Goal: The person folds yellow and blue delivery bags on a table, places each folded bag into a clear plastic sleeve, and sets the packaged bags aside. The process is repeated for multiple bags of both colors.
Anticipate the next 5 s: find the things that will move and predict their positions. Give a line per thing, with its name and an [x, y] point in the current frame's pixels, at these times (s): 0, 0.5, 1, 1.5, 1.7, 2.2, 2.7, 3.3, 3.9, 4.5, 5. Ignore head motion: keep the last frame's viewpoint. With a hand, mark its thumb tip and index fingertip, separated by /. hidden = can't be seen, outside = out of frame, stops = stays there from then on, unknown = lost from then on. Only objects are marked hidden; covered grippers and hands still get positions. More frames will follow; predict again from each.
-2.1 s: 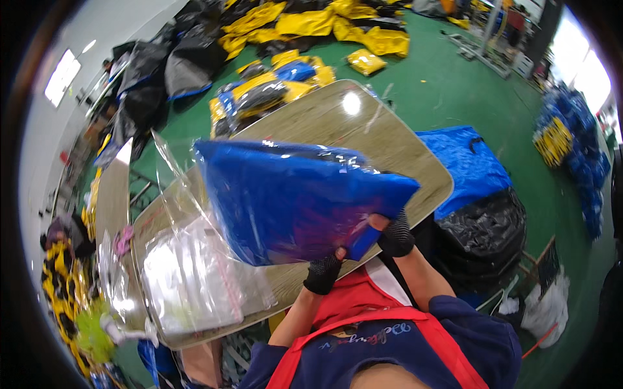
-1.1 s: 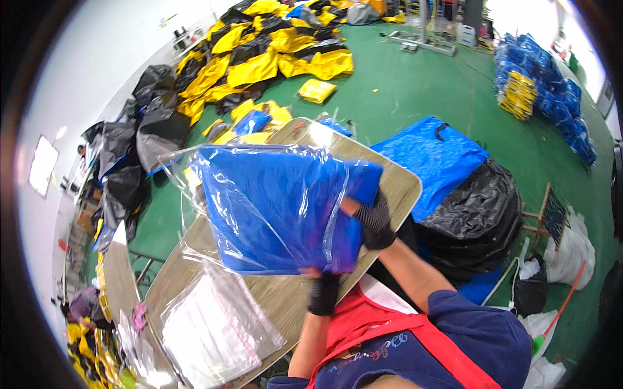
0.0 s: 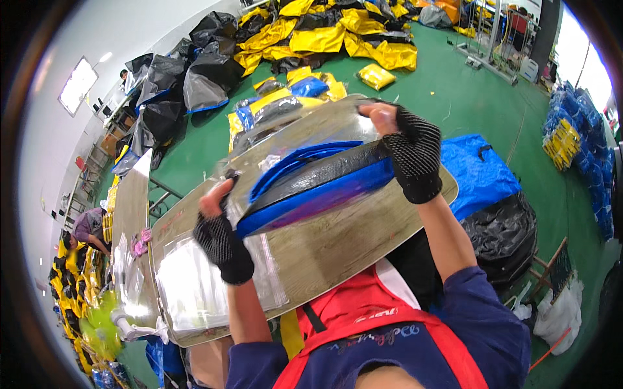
folded blue delivery bag: [316, 187] [328, 230] [348, 254] [341, 246] [341, 247] [332, 236] [336, 253] [270, 89] hidden hidden hidden
clear plastic sleeve: [311, 175] [319, 204] [340, 236] [335, 232] [336, 232] [332, 235] [336, 253] [269, 89] hidden hidden hidden
blue and black delivery bag: [485, 194] [485, 194] [485, 194] [485, 194] [485, 194] [485, 194] [485, 194] [472, 210] [418, 153] [325, 212] [328, 214]
thin adhesive backing strip: hidden hidden [309, 177] [320, 141] [330, 147] [359, 162] stops
left hand: [201, 200]/[223, 181] [214, 169]/[235, 175] [279, 185]/[293, 191] [276, 191]/[289, 190] [267, 194]/[281, 193] [263, 220]/[271, 212] [293, 223]/[281, 209] [304, 148]/[298, 143] [272, 125]/[310, 129] [198, 197]/[191, 190] [279, 250]/[280, 219]
right hand: [374, 109]/[365, 101] [368, 101]/[363, 115] [321, 159]/[323, 157] [314, 122]/[316, 118] [377, 81]/[383, 78] [361, 182]/[351, 178] [354, 222]/[351, 201] [430, 231]/[437, 228] [339, 264]/[333, 254] [398, 226]/[395, 211] [386, 94]/[390, 90]

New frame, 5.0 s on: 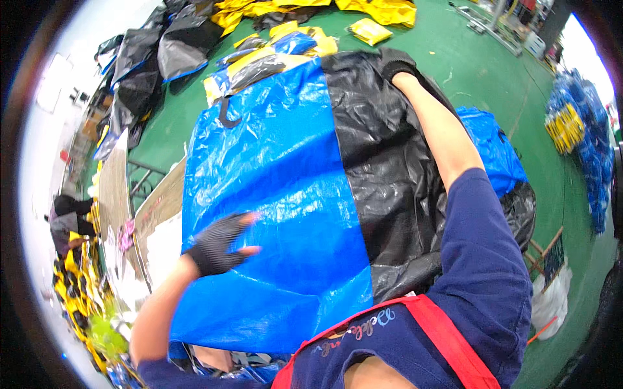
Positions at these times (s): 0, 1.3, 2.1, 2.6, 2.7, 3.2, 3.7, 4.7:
blue and black delivery bag: [311, 199] [262, 317] [285, 292] [305, 224] [306, 220] [316, 210] [319, 196] [301, 218]
left hand: [259, 254]/[257, 215] [182, 303]/[203, 299] [188, 304]/[175, 281] [247, 223]/[221, 200] [314, 211]/[295, 178] [330, 229]/[319, 200] [313, 236]/[331, 240] [201, 279]/[203, 287]
right hand: [377, 54]/[381, 49] [352, 296]/[336, 284] [383, 150]/[389, 127] [341, 169]/[341, 140] [344, 172]/[341, 143] [399, 251]/[386, 236] [367, 156]/[368, 150] [428, 183]/[429, 156]

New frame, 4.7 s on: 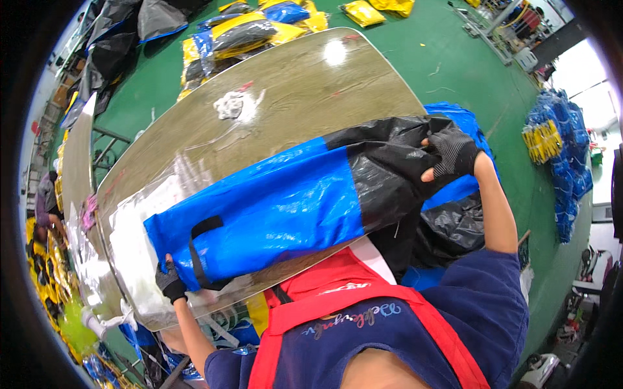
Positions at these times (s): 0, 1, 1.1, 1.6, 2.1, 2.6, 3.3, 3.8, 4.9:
blue and black delivery bag: [307, 199] [321, 191] [271, 214] [252, 219] [264, 210] [323, 189] [323, 201] [352, 129] [306, 206]
thin adhesive backing strip: [404, 205] [404, 205] [404, 205] [404, 205] hidden hidden hidden [369, 196] [372, 242]
left hand: [167, 254]/[169, 263] [367, 178]/[354, 142] [353, 180]/[341, 147] [280, 213]/[259, 182] [159, 245]/[165, 240] [320, 133]/[315, 126] [336, 148]/[348, 131] [316, 170]/[298, 152] [239, 233]/[231, 215]
right hand: [424, 176]/[426, 150] [423, 163]/[426, 151] [356, 197]/[347, 177] [315, 229]/[301, 198] [264, 206]/[261, 178] [264, 240]/[255, 211] [347, 214]/[352, 177] [389, 156]/[386, 152] [357, 198]/[346, 178]

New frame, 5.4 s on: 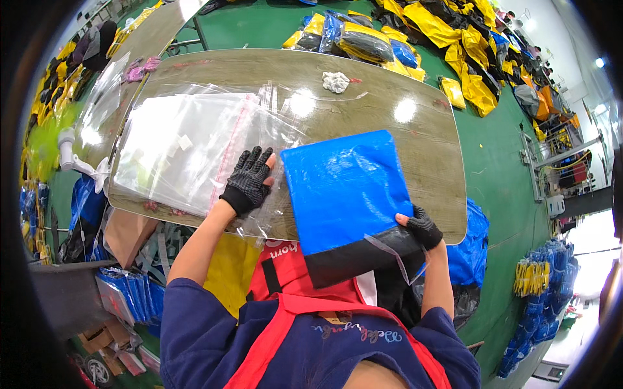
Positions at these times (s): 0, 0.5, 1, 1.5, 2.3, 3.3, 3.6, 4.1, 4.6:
blue and black delivery bag: [349, 206] [288, 238] [288, 234] [294, 235] [296, 231] [294, 227] [295, 228] [298, 226] [321, 230]
clear plastic sleeve: [214, 160] [233, 145] [256, 137] [281, 131] [279, 127] [289, 125] [292, 124] [301, 139] [329, 195]
thin adhesive backing strip: [391, 255] [306, 288] [303, 286] [292, 291] [300, 286] [300, 282] [298, 279] [298, 279] hidden
left hand: [269, 177]/[275, 157] [281, 195]/[285, 166] [272, 209]/[268, 175] [272, 205]/[262, 168] [301, 205]/[298, 172] [316, 181]/[315, 156] [322, 184]/[331, 175] [279, 179]/[280, 168] [278, 238]/[270, 217]
right hand: [399, 217]/[395, 203] [338, 240]/[340, 226] [319, 148]/[318, 154] [321, 182]/[324, 177] [340, 173]/[338, 183] [339, 174]/[333, 182] [339, 175]/[340, 184] [339, 180]/[336, 190] [361, 266]/[361, 259]

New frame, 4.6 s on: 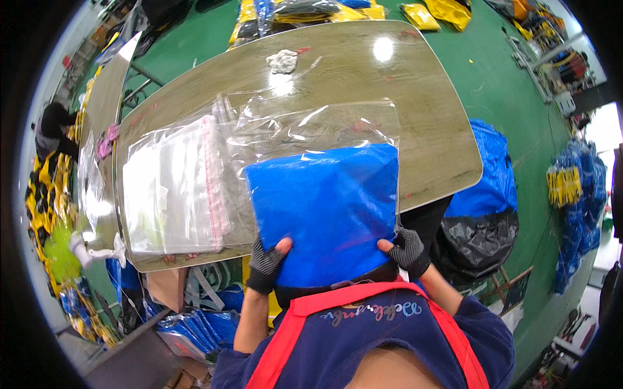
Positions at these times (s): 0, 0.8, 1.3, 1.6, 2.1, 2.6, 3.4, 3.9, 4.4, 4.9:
blue and black delivery bag: [326, 219] [343, 216] [355, 166] [370, 127] [397, 83] [389, 119] [352, 73] [386, 155] [399, 160] [397, 166]
clear plastic sleeve: [321, 180] [333, 186] [342, 160] [353, 114] [374, 63] [414, 124] [394, 80] [403, 150] [415, 150] [405, 159]
left hand: [285, 243]/[275, 223] [304, 285]/[300, 258] [357, 218]/[347, 171] [453, 222]/[469, 178] [395, 250]/[402, 234] [362, 151]/[319, 75] [235, 31]/[244, 26] [335, 210]/[322, 144] [398, 219]/[435, 147] [340, 78]/[317, 61]
right hand: [377, 243]/[377, 232] [390, 289]/[392, 246] [416, 203]/[433, 166] [410, 184]/[418, 167] [465, 142]/[486, 117] [495, 128]/[475, 120] [492, 69]/[471, 57] [470, 120]/[448, 118] [476, 180]/[476, 158] [464, 202]/[464, 183]

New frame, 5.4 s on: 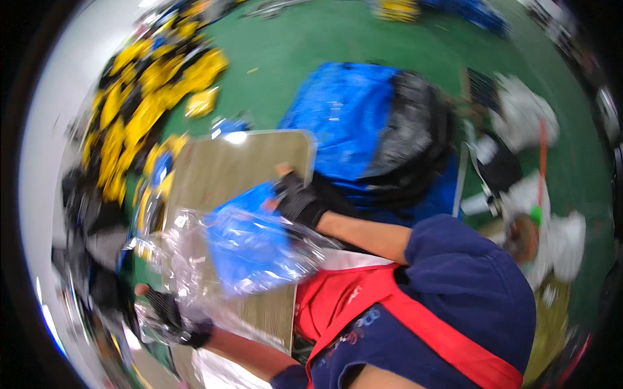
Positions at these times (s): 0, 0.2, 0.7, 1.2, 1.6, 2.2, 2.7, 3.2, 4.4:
blue and black delivery bag: [251, 238] [245, 246] [253, 237] [253, 237] [256, 245] [291, 222] [312, 200] [299, 201] [298, 267]
clear plastic sleeve: [229, 258] [306, 272] [515, 244] hidden hidden hidden hidden hidden hidden
left hand: [160, 287]/[137, 287] [293, 234]/[272, 223] [368, 267]/[370, 247] [314, 317]/[310, 313] [205, 300]/[200, 298] [226, 271]/[239, 250] [194, 281]/[188, 284] [248, 320]/[237, 311] [231, 311]/[227, 295]
right hand: [270, 205]/[276, 182] [329, 222]/[331, 200] [525, 210]/[532, 206] [485, 146]/[489, 138] [252, 225]/[237, 212] [325, 248]/[303, 223] [326, 191]/[325, 187] [319, 198]/[316, 188] [288, 253]/[286, 246]

